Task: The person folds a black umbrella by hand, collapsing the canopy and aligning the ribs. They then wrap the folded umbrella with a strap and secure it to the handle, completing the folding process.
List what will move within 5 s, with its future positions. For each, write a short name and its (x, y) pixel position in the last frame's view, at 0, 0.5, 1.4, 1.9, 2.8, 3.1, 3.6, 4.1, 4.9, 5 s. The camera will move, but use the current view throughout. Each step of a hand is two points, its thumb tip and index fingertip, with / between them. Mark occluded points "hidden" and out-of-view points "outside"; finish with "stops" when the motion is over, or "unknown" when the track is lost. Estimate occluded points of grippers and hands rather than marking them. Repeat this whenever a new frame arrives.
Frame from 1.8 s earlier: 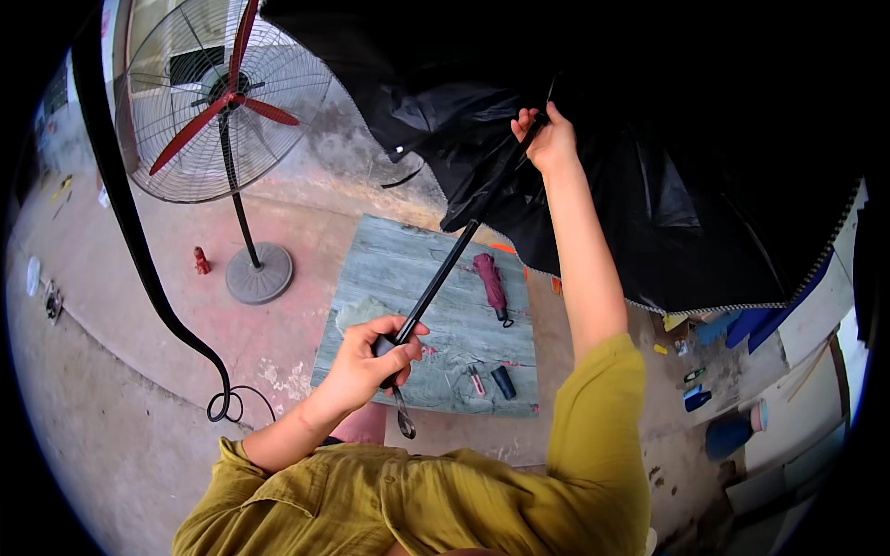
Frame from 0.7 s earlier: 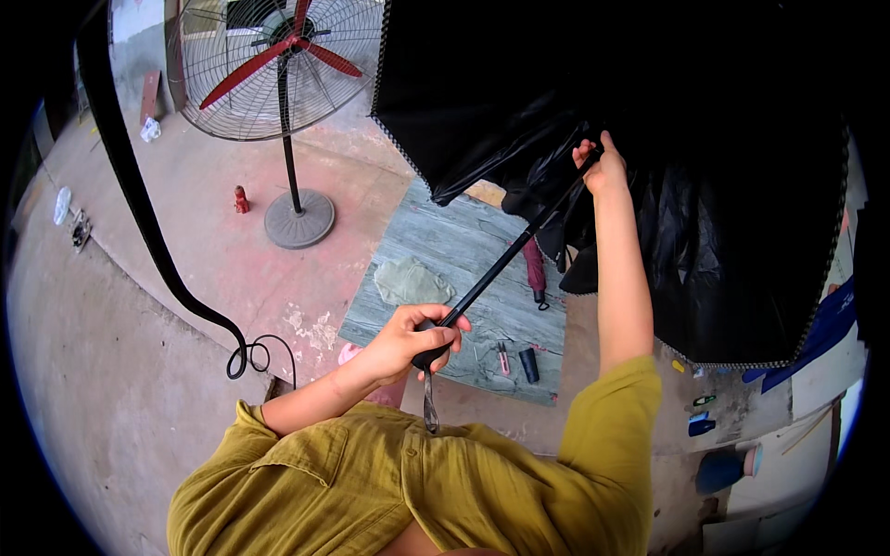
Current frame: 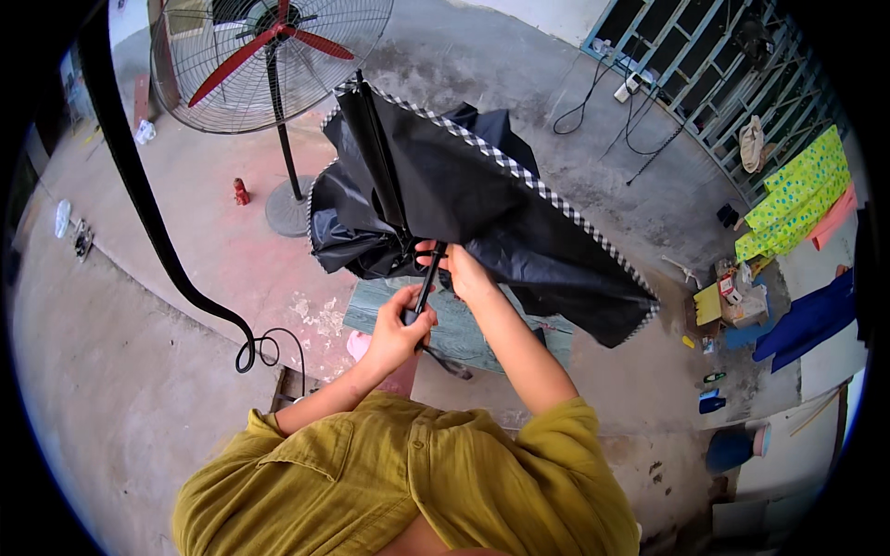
black umbrella with checkered trim: (452, 208) (443, 252) (392, 323) (391, 325) (384, 336) (384, 338) (389, 331) (399, 333) stops
left hand: (431, 314)/(433, 290) (413, 303)/(416, 305) (377, 313)/(375, 277) (366, 292)/(375, 270) (355, 338)/(340, 305) (344, 345)/(339, 319) (371, 311)/(366, 304) (354, 327)/(359, 303) (358, 342)/(349, 346) (371, 367)/(359, 376)
right hand: (443, 226)/(430, 228) (465, 233)/(452, 230) (408, 318)/(420, 300) (448, 314)/(450, 307) (401, 313)/(402, 298) (401, 316)/(411, 312) (414, 304)/(421, 302) (465, 353)/(466, 342) (459, 343)/(457, 340) (454, 376)/(457, 385)

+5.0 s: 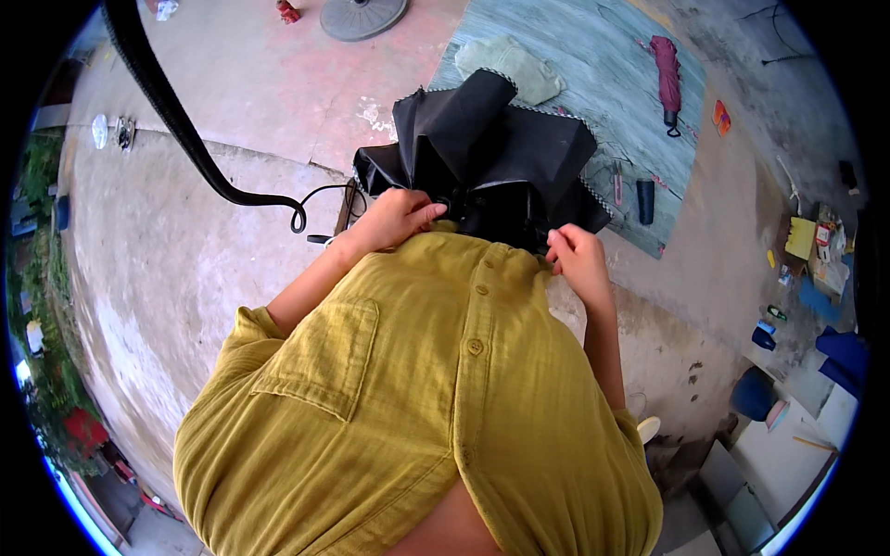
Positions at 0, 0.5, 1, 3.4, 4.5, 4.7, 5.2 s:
black umbrella with checkered trim: (484, 167) (494, 163) (535, 177) (482, 171) (501, 106) (501, 142) (510, 148)
left hand: (444, 209)/(429, 217) (554, 226)/(568, 208) (537, 178)/(549, 157) (357, 178)/(355, 177) (486, 178)/(516, 152) (467, 193)/(495, 169) (518, 172)/(535, 147)
right hand: (551, 234)/(552, 245) (567, 240)/(592, 222) (587, 207)/(594, 208) (483, 214)/(490, 232) (516, 163)/(485, 142) (487, 192)/(447, 193) (538, 230)/(551, 224)

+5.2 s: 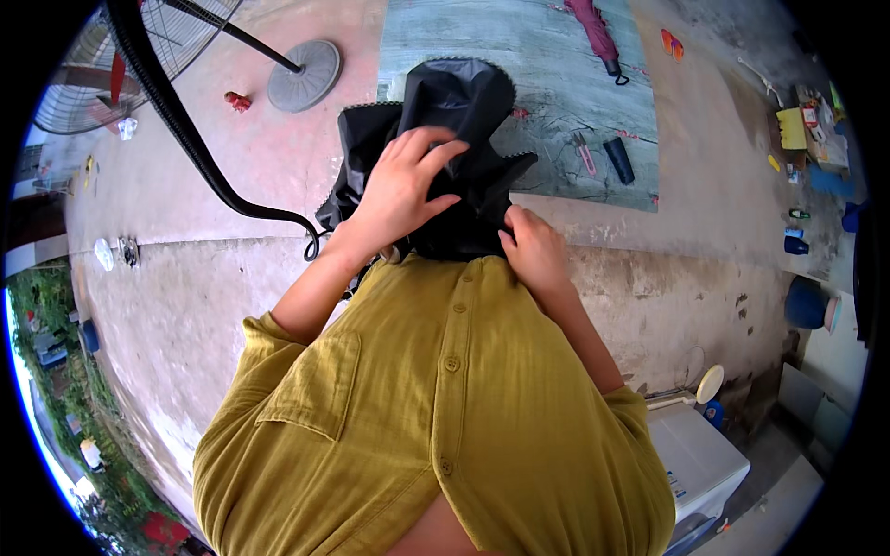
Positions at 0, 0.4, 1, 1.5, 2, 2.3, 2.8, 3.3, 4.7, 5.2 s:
black umbrella with checkered trim: (442, 170) (434, 172) (432, 170) (436, 169) (434, 180) stops
left hand: (453, 190)/(457, 160) (424, 161)/(439, 155) (426, 147)/(421, 144) (445, 164)/(441, 143) (414, 163)/(413, 126) (419, 162)/(423, 108) (432, 159)/(428, 144) (382, 125)/(379, 116) (416, 168)/(435, 134) (421, 142)/(416, 133)
right hand: (505, 233)/(514, 223) (537, 245)/(539, 234) (508, 218)/(523, 211) (537, 151)/(544, 148) (572, 199)/(564, 182) (447, 167)/(467, 148) (503, 171)/(516, 166) (518, 172)/(521, 160) (510, 181)/(509, 166) (470, 171)/(485, 134)

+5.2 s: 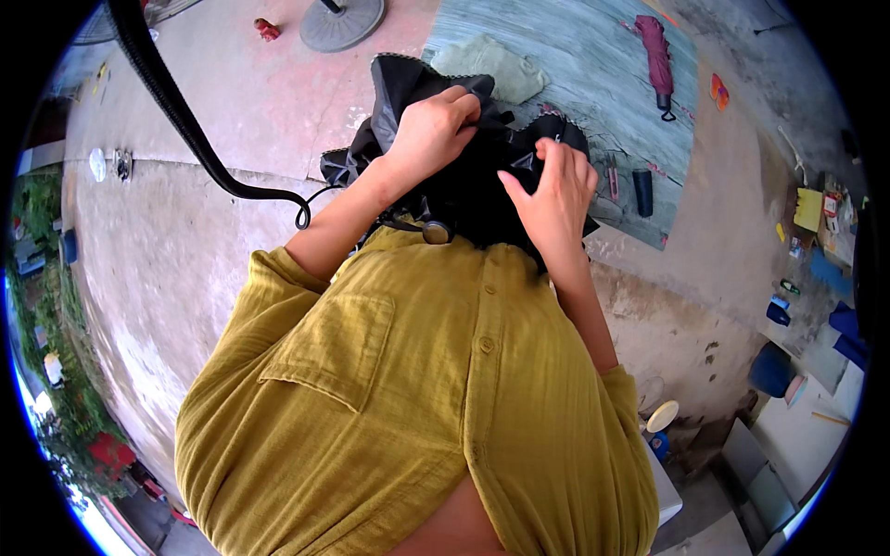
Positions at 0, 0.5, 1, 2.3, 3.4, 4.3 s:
black umbrella with checkered trim: (470, 167) (475, 164) (476, 171) (506, 174) (492, 168) (517, 179)
left hand: (469, 128)/(469, 119) (507, 179)/(522, 154) (523, 138)/(547, 124) (519, 173)/(531, 135) (551, 223)/(579, 204) (529, 196)/(556, 172)
right hand: (512, 174)/(540, 143) (585, 148)/(583, 139) (566, 209)/(563, 202) (611, 197)/(620, 185) (608, 179)/(605, 160) (607, 173)/(610, 169)

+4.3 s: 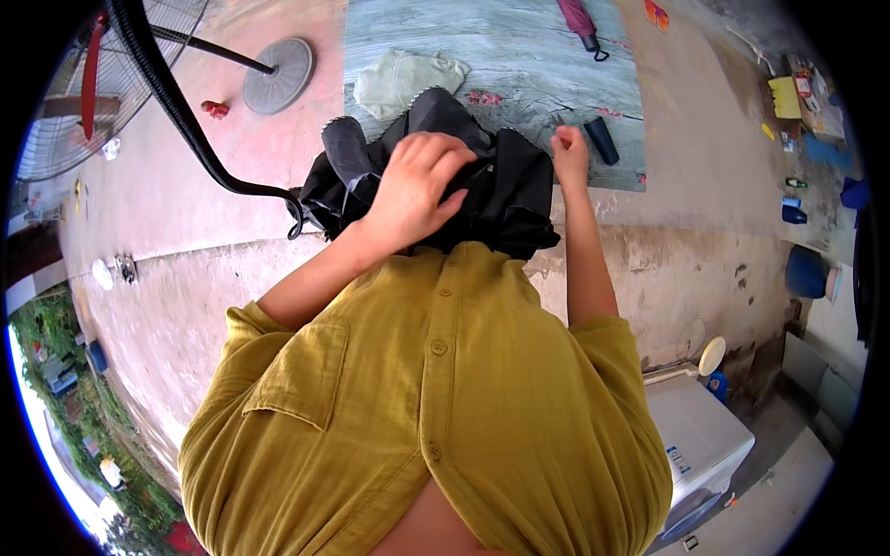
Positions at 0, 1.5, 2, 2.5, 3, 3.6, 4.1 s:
black umbrella with checkered trim: (438, 178) (404, 196) (408, 192) (405, 189) (427, 177) (395, 191) (395, 154)
left hand: (459, 189)/(471, 157) (349, 206)/(346, 159) (382, 157)/(376, 148) (452, 149)/(449, 145) (410, 172)/(404, 171) (318, 230)/(306, 212) (335, 141)/(322, 110)
right hand: (555, 134)/(557, 128) (462, 172)/(463, 161) (463, 178)/(474, 180) (487, 120)/(457, 88) (414, 75)/(415, 84) (452, 229)/(421, 223) (436, 166)/(443, 135)

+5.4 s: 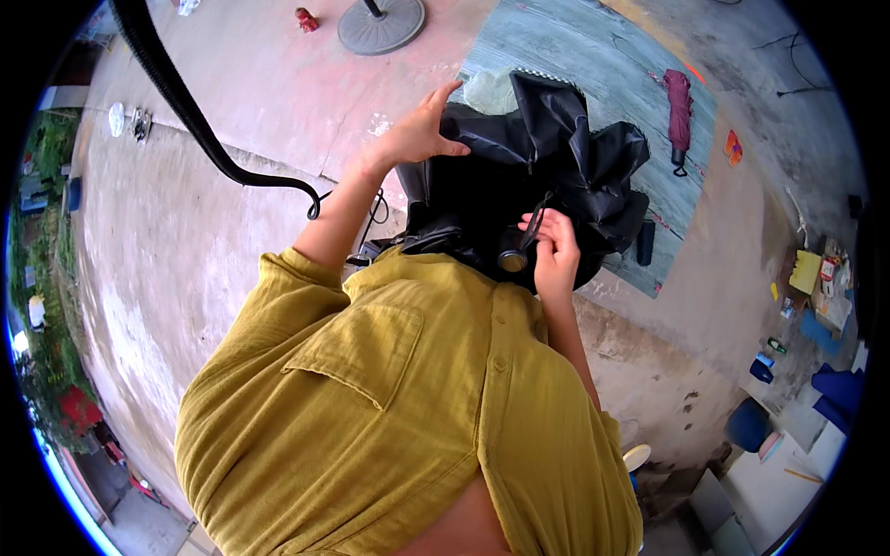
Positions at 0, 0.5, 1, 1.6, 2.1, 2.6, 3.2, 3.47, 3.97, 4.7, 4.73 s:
black umbrella with checkered trim: (512, 188) (500, 192) (514, 193) (509, 194) (525, 198) (524, 203) (521, 204) (517, 199) (525, 199) (535, 211) (534, 211)
left hand: (465, 149)/(461, 83) (426, 174)/(425, 130) (457, 175)/(463, 158) (410, 179)/(419, 164) (510, 192)/(513, 188) (536, 208)/(538, 171) (513, 191)/(523, 185) (514, 189)/(515, 187) (467, 169)/(476, 160) (520, 207)/(555, 186) (520, 206)/(553, 186)
right hand: (543, 236)/(539, 212) (548, 189)/(552, 184) (546, 178)/(548, 172) (530, 200)/(539, 181) (576, 208)/(594, 199) (594, 202)/(602, 206) (575, 143)/(575, 132) (504, 107)/(501, 96) (617, 161)/(623, 150) (575, 232)/(586, 227) (573, 228)/(584, 224)

